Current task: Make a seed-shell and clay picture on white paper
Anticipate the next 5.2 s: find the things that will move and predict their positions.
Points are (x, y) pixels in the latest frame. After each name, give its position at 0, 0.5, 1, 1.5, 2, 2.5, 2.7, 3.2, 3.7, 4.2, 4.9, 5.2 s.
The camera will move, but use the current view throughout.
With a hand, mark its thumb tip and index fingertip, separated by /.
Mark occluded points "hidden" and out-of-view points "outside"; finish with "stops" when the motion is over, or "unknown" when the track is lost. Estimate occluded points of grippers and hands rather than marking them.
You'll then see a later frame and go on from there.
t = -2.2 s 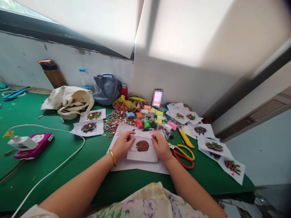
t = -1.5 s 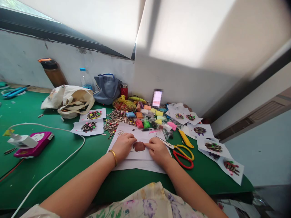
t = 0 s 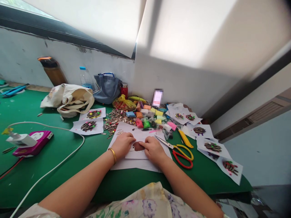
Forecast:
left hand: (133, 141)/(137, 143) (134, 141)/(137, 142) (134, 141)/(137, 142) (133, 141)/(137, 142) (133, 141)/(136, 142) (134, 141)/(136, 142) (134, 141)/(136, 142) (134, 141)/(136, 142) (138, 151)/(138, 142) stops
right hand: (146, 147)/(139, 143) (142, 150)/(136, 146) (142, 149)/(136, 145) (143, 147)/(137, 143) (144, 151)/(136, 147) (142, 153)/(135, 149) (143, 152)/(136, 148) (146, 151)/(137, 148) (145, 151)/(138, 146) (146, 149)/(139, 143) (141, 151)/(134, 145) (141, 151)/(135, 145)

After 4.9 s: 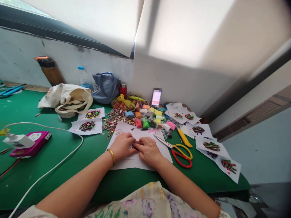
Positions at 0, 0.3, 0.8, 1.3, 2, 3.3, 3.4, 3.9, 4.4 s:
white paper card with brown clay hedgehog: (137, 150) (137, 150) (137, 149) (137, 149) (138, 149) (140, 146) (139, 145) stops
left hand: (137, 150)/(137, 142) (137, 150)/(137, 142) (135, 155)/(137, 142) (135, 154)/(137, 142) (135, 155)/(136, 142) (138, 156)/(141, 144) stops
right hand: (140, 151)/(133, 145) (140, 151)/(134, 145) (142, 154)/(135, 150) (142, 156)/(134, 152) (147, 150)/(139, 147) (151, 145)/(145, 139) (152, 144)/(146, 138) (150, 145)/(144, 140) (145, 149)/(139, 144)

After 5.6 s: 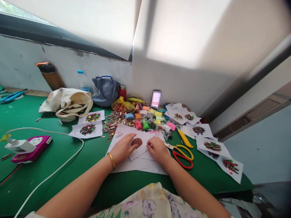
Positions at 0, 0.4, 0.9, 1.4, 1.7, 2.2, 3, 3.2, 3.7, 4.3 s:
orange-brown clay packet: (139, 107) (139, 107) (137, 107) (147, 113) (148, 128) (135, 136) (152, 119) stops
left hand: (136, 145)/(137, 135) (131, 135)/(128, 141) (131, 135)/(129, 141) (135, 151)/(138, 141) (136, 145)/(136, 141) (131, 137)/(130, 140) (132, 136)/(132, 139) (130, 135)/(131, 137) (135, 144)/(138, 139) (138, 143)/(139, 141)
right hand: (148, 145)/(147, 145) (153, 120)/(152, 123) (136, 111)/(138, 108) (148, 120)/(148, 116) (149, 133)/(149, 128) (138, 140)/(136, 133) (153, 120)/(155, 119) (158, 123)/(159, 122) (162, 128)/(162, 127) (140, 144)/(139, 141)

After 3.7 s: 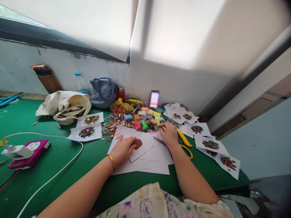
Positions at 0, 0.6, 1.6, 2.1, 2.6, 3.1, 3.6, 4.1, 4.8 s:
clear packet of black clay: (166, 135) (166, 135) (167, 133) (167, 133) (151, 138) (140, 143) (142, 142) (140, 144) (139, 144)
left hand: (135, 145)/(138, 140) (138, 144)/(139, 142) (134, 140)/(136, 139) (134, 140)/(136, 140) (137, 141)/(138, 141) (136, 142)/(136, 139) (135, 142)/(134, 141) (139, 145)/(139, 147) (138, 145)/(138, 148)
right hand: (161, 128)/(161, 128) (141, 145)/(139, 143) (159, 128)/(160, 128) (168, 135)/(167, 130) (151, 140)/(149, 136) (141, 145)/(139, 142) (141, 144)/(141, 139) (140, 146)/(138, 143) (140, 146)/(139, 145)

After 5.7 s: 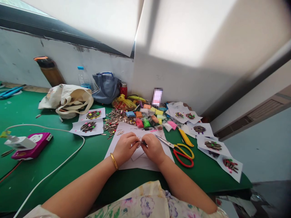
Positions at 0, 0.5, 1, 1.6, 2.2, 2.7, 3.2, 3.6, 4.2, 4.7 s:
clear packet of black clay: (142, 142) (165, 130) (170, 131) stops
tiny piece of black clay: hidden (136, 132) (138, 140) (147, 136) (146, 138) (147, 138) (145, 137) hidden hidden hidden
left hand: (140, 142)/(141, 143) (135, 135)/(137, 133) (140, 140)/(139, 145) (135, 135)/(137, 138) (138, 143)/(140, 136) (140, 143)/(140, 136) (133, 138)/(138, 134) (131, 141)/(138, 134) (132, 140)/(139, 134) (132, 155)/(138, 135)
right hand: (143, 143)/(142, 143) (164, 132)/(164, 129) (146, 142)/(144, 135) (147, 137)/(147, 140) (147, 139)/(146, 139) (150, 141)/(147, 138) (150, 141)/(147, 138) (149, 141)/(144, 136) (152, 143)/(146, 137) (152, 142)/(147, 137)

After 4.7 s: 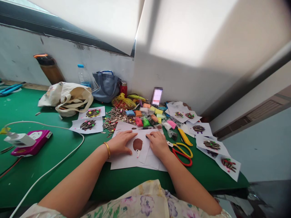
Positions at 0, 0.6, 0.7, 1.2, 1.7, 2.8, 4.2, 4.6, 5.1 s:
right hand: (152, 141)/(146, 135) (147, 140)/(146, 139) (147, 139)/(146, 139) (148, 146)/(145, 139) (149, 151)/(146, 142) (147, 142)/(144, 138) (149, 144)/(147, 139) (150, 147)/(147, 137) (149, 147)/(146, 139)

